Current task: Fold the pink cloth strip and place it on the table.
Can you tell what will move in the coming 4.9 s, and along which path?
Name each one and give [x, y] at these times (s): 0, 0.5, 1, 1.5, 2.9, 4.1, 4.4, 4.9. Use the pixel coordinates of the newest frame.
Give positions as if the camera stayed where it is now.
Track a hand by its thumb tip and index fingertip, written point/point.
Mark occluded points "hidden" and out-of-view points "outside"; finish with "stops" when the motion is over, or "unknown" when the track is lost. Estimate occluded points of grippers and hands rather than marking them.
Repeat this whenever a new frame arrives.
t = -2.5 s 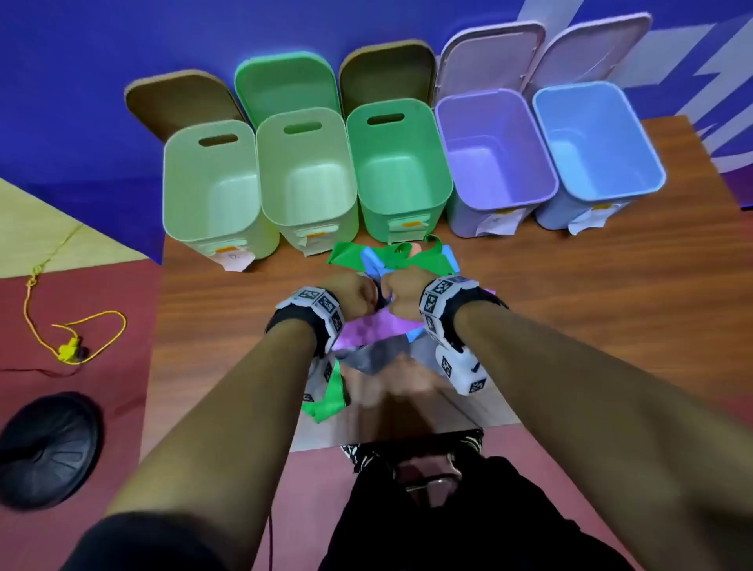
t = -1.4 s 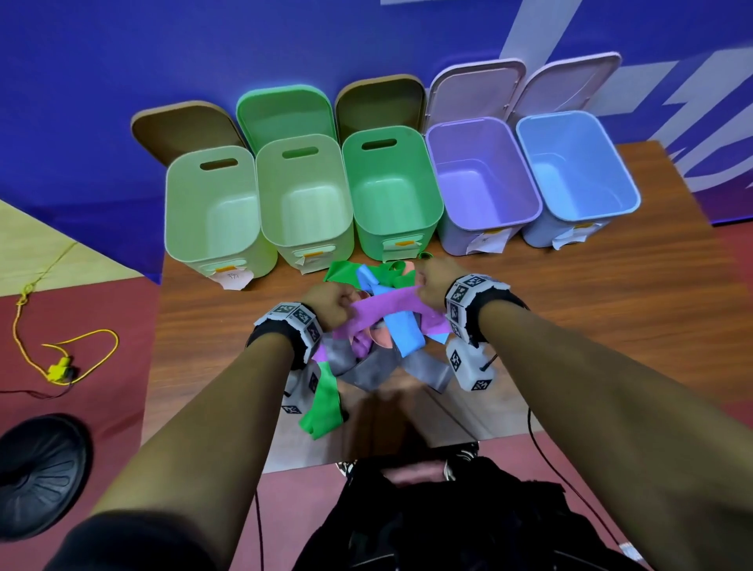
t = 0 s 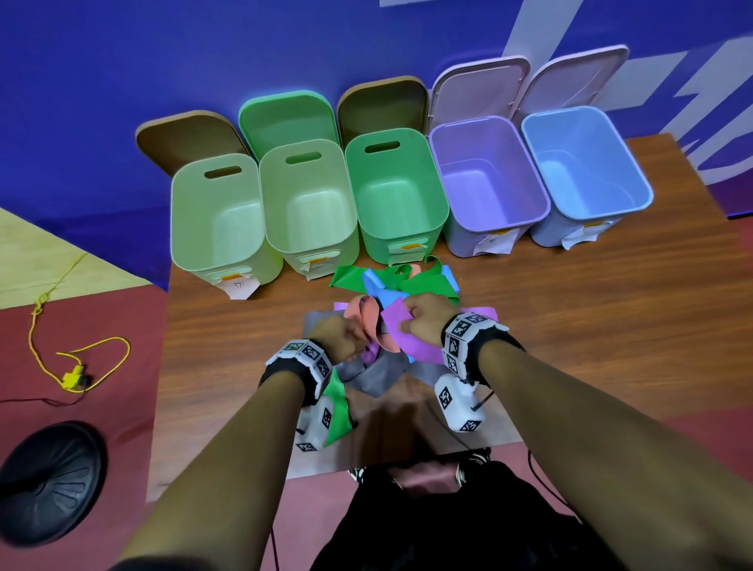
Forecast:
magenta-pink cloth strip: [406, 332] [403, 343] [402, 342] [400, 346] [404, 268] [411, 277] [417, 280] [417, 276]
left hand: [356, 346]/[363, 346] [356, 346]/[371, 345] [360, 342]/[376, 338] [362, 339]/[381, 335] [382, 282]/[389, 234] [389, 274]/[381, 235] [382, 244]/[387, 246] [392, 242]/[390, 231]
right hand: [403, 327]/[419, 319] [401, 343]/[418, 330] [400, 338]/[409, 329] [403, 346]/[410, 341] [417, 257]/[409, 248] [422, 267]/[408, 252] [422, 275]/[410, 257] [412, 241]/[405, 235]

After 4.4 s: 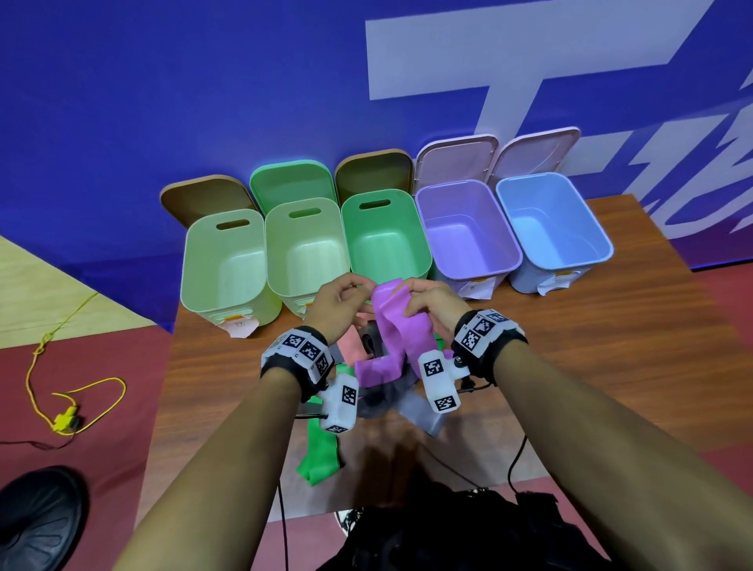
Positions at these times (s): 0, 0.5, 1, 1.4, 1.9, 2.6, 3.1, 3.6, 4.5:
magenta-pink cloth strip: [400, 321] [400, 318] [404, 310] [402, 308] [401, 303] [391, 282] [386, 274] [381, 278] [387, 295]
left hand: [369, 289]/[374, 291] [377, 288]/[376, 279] [383, 282]/[385, 269] [376, 272]/[384, 267] [384, 264]/[384, 254] [380, 229]/[378, 222] [377, 225]/[375, 219] [386, 226]/[385, 220] [390, 243]/[390, 237]
right hand: [404, 317]/[393, 301] [395, 287]/[389, 282] [392, 279]/[397, 266] [391, 273]/[399, 262] [393, 260]/[398, 251] [392, 246]/[388, 239] [380, 285]/[376, 272] [378, 303]/[370, 280] [433, 331]/[410, 311]

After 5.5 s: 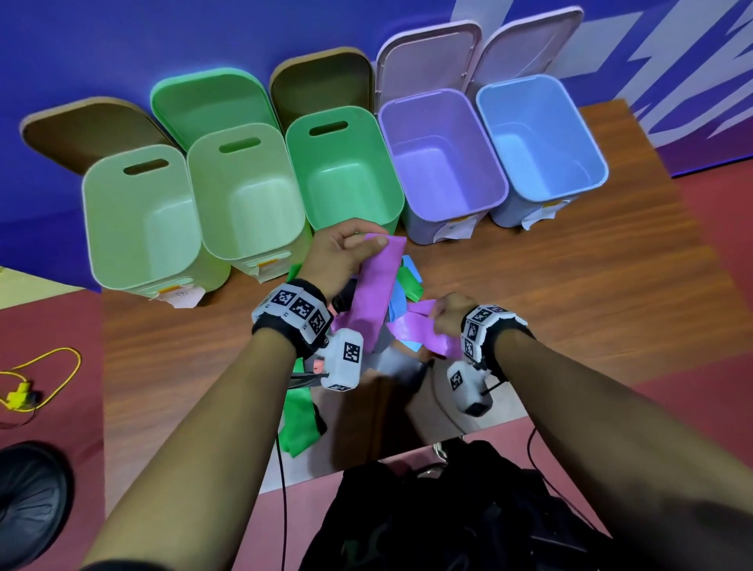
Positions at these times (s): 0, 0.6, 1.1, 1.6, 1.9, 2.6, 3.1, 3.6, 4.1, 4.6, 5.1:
magenta-pink cloth strip: [373, 291] [363, 268] [364, 242] [375, 240] [385, 228] [385, 227] [386, 227] [385, 225] [386, 224] [389, 222] [388, 216]
second magenta-pink cloth strip: [424, 328] [388, 269] [390, 285] [443, 361] hidden hidden hidden hidden hidden hidden hidden
left hand: [383, 242]/[385, 237] [366, 209]/[369, 202] [364, 180]/[365, 171] [367, 157]/[368, 148] [373, 144]/[374, 134] [374, 149]/[376, 131] [373, 150]/[377, 134] [365, 141]/[376, 132] [375, 148]/[374, 123] [377, 145]/[375, 123] [381, 146]/[378, 117]
right hand: [436, 325]/[431, 322] [413, 269]/[384, 246] [391, 215]/[394, 203] [388, 176]/[394, 171] [391, 165]/[399, 156] [391, 156]/[399, 131] [393, 156]/[391, 125] [393, 151]/[390, 124] [397, 148]/[396, 126] [407, 142]/[411, 103] [405, 145]/[409, 130]

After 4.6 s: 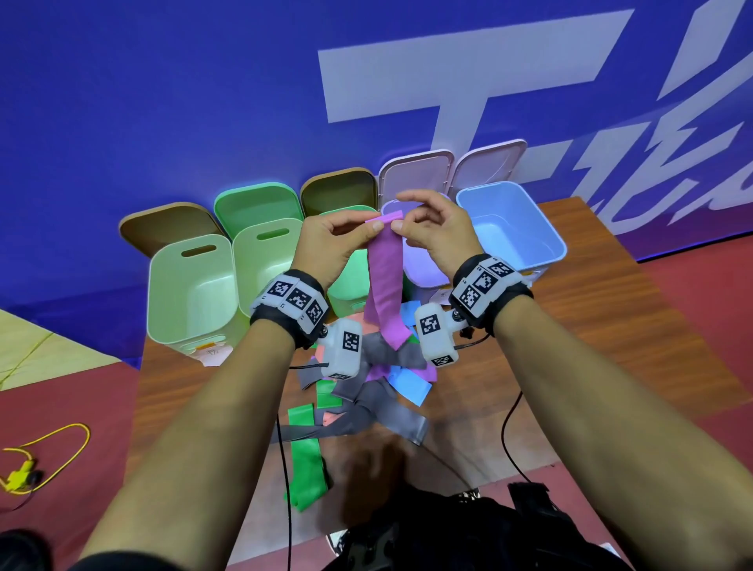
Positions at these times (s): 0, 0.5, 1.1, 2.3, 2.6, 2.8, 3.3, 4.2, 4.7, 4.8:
magenta-pink cloth strip: [386, 280] [385, 276] [386, 273] [382, 276] [385, 268] [388, 272] [425, 270] [490, 312] [490, 320] [488, 320]
left hand: [377, 228]/[375, 215] [379, 228]/[377, 211] [399, 270]/[397, 251] [389, 287]/[402, 278] [392, 280]/[394, 282] [395, 293]/[395, 296] [410, 333]/[401, 307] [458, 329]/[440, 330] [444, 332]/[443, 326] [442, 331]/[443, 324]
right hand: [397, 226]/[399, 202] [396, 228]/[398, 218] [402, 216]/[408, 208] [403, 214]/[398, 194] [409, 206]/[405, 187] [417, 202]/[414, 185] [473, 228]/[472, 215] [554, 289]/[552, 277] [556, 301]/[551, 290] [552, 304]/[547, 293]

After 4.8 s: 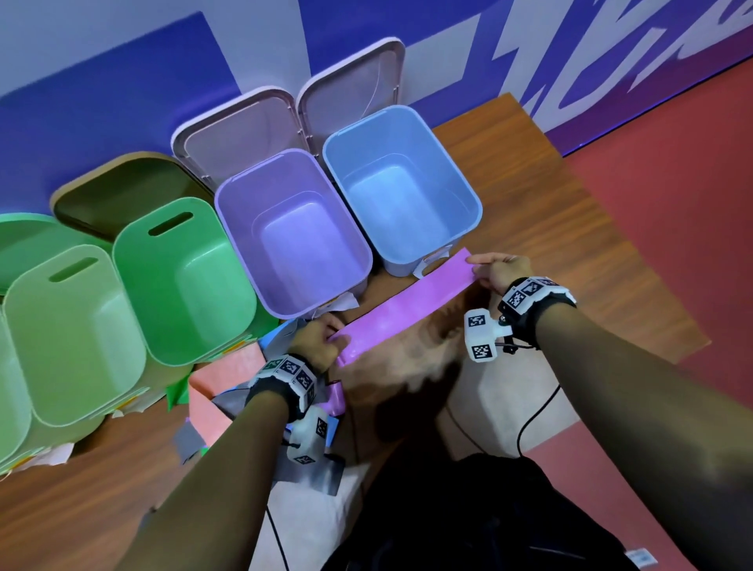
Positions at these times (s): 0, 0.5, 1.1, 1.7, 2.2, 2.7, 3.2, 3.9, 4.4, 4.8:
magenta-pink cloth strip: [405, 306] [406, 309] [403, 308] [402, 306] [407, 299] [431, 286] stops
salmon-pink cloth strip: [220, 381] [220, 381] [220, 381] [220, 381] [220, 381] [220, 381] [207, 394] [197, 399] [185, 428] [185, 443]
left hand: [345, 342]/[342, 336] [340, 342]/[341, 332] [337, 345]/[343, 334] [331, 361]/[338, 350] [301, 363]/[308, 359] [205, 433]/[210, 437] [203, 443]/[222, 421] [196, 422]/[198, 408] [180, 458]/[179, 469] [180, 478]/[189, 475]
right hand: [478, 275]/[469, 265] [476, 281]/[465, 269] [425, 303]/[409, 300] [420, 310]/[416, 297] [386, 322]/[378, 317] [271, 380]/[259, 387] [250, 382]/[225, 382] [203, 416]/[179, 408] [225, 455]/[216, 460] [220, 482]/[223, 489]

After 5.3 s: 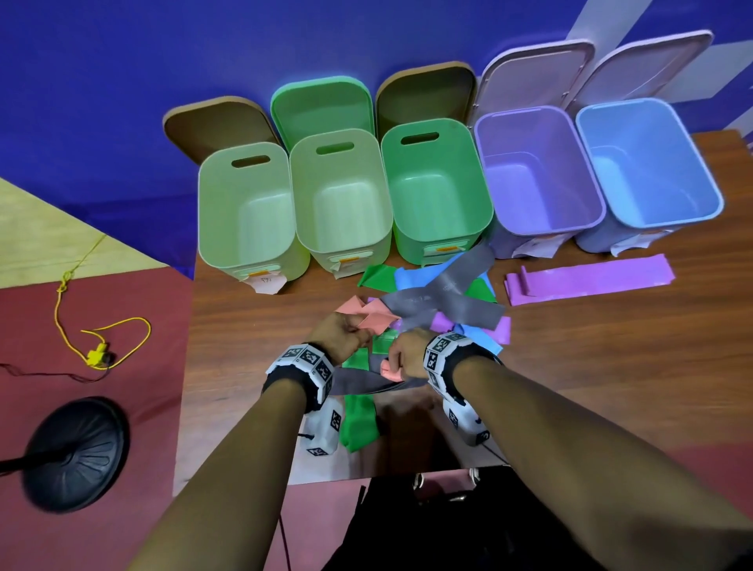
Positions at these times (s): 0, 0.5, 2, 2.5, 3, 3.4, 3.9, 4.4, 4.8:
salmon-pink cloth strip: [368, 314] [378, 307] [469, 248] [458, 232] [457, 228] [459, 219] [477, 217] [482, 220] [482, 221]
left hand: [369, 332]/[375, 335] [381, 325]/[387, 331] [469, 234]/[450, 233] [454, 244]/[451, 226] [462, 239]/[447, 219] [451, 180]/[454, 203] [454, 190]/[461, 169] [463, 188]/[474, 190] [479, 166]/[477, 191]
right hand: [408, 369]/[394, 374] [413, 345]/[401, 345] [494, 234]/[474, 228] [465, 240]/[476, 238] [473, 221]/[479, 226] [482, 211]/[478, 204] [490, 193]/[483, 182] [493, 177]/[485, 167] [496, 184]/[486, 173]

